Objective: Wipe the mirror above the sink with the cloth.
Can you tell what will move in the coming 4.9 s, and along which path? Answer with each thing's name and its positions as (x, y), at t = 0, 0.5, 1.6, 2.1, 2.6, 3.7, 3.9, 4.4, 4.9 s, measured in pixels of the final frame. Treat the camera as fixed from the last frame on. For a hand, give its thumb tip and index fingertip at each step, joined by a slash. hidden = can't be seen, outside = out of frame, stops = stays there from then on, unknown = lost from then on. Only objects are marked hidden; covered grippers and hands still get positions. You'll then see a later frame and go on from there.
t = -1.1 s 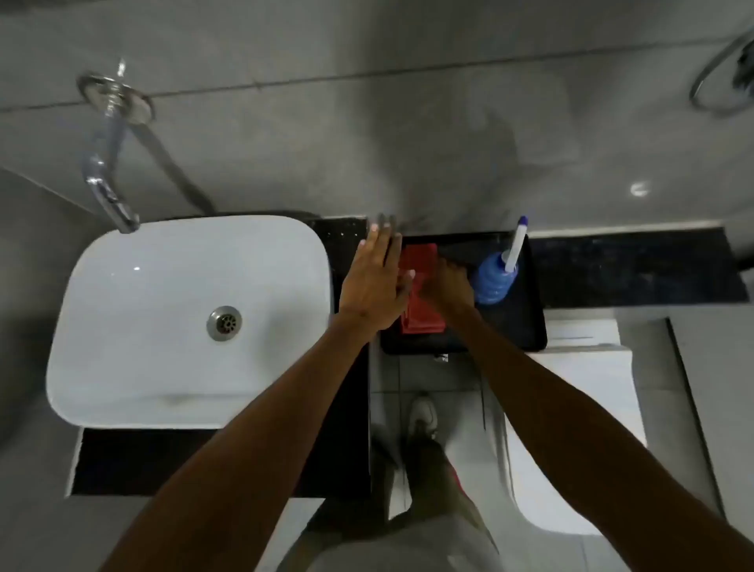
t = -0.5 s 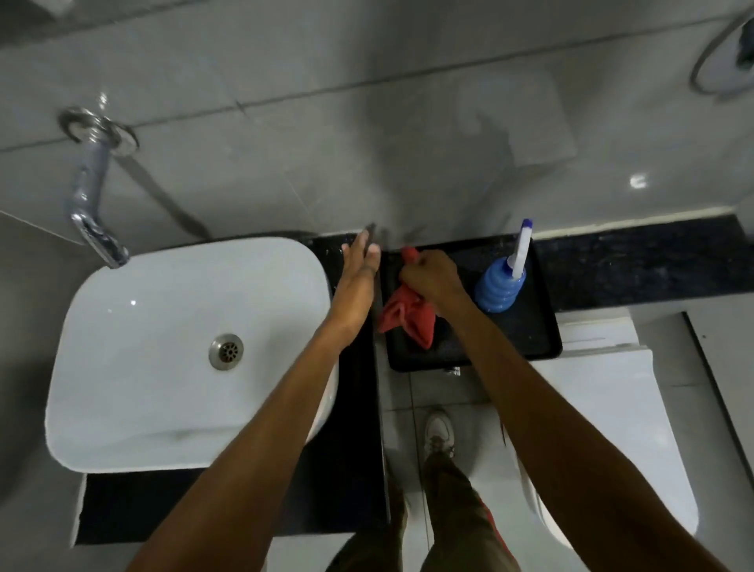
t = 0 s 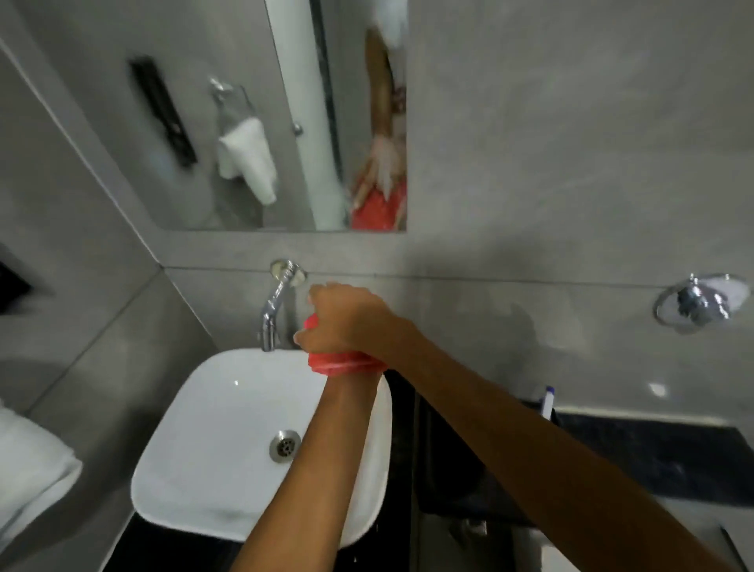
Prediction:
red cloth: (339, 354) outside outside outside outside outside outside outside outside
right hand: (296, 333)/(309, 309) outside outside outside outside outside outside outside outside

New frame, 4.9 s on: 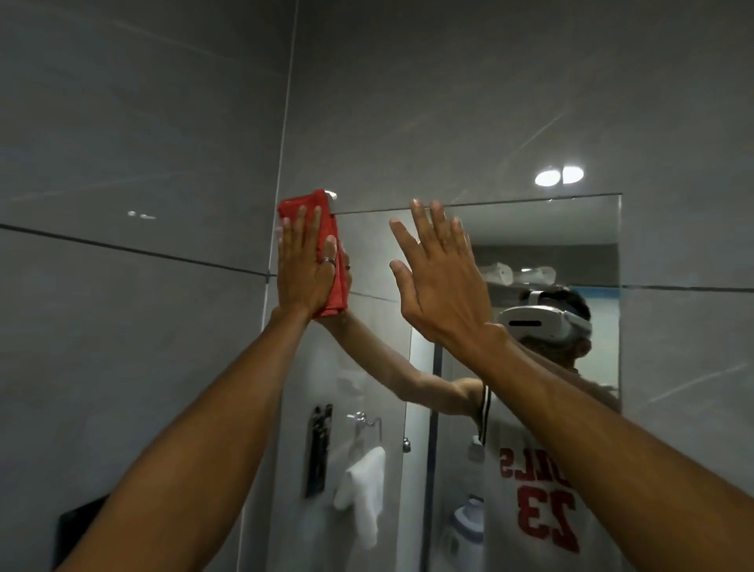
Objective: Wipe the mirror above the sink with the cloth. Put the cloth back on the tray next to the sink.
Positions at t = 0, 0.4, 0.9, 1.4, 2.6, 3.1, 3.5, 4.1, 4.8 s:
red cloth: (313, 250) (326, 347) (280, 529) outside (400, 441) (559, 322) (580, 325) outside outside
left hand: (327, 237)/(310, 206) (354, 349)/(333, 315) (306, 531)/(289, 488) outside/(393, 540) (415, 436)/(385, 401) (620, 330)/(587, 271) (641, 341)/(609, 283) outside outside
right hand: (394, 263)/(402, 217) (350, 369)/(353, 318) (375, 497)/(377, 439) (498, 537)/(493, 471) (618, 485)/(620, 416) (686, 389)/(685, 328) (729, 382)/(734, 324) outside outside

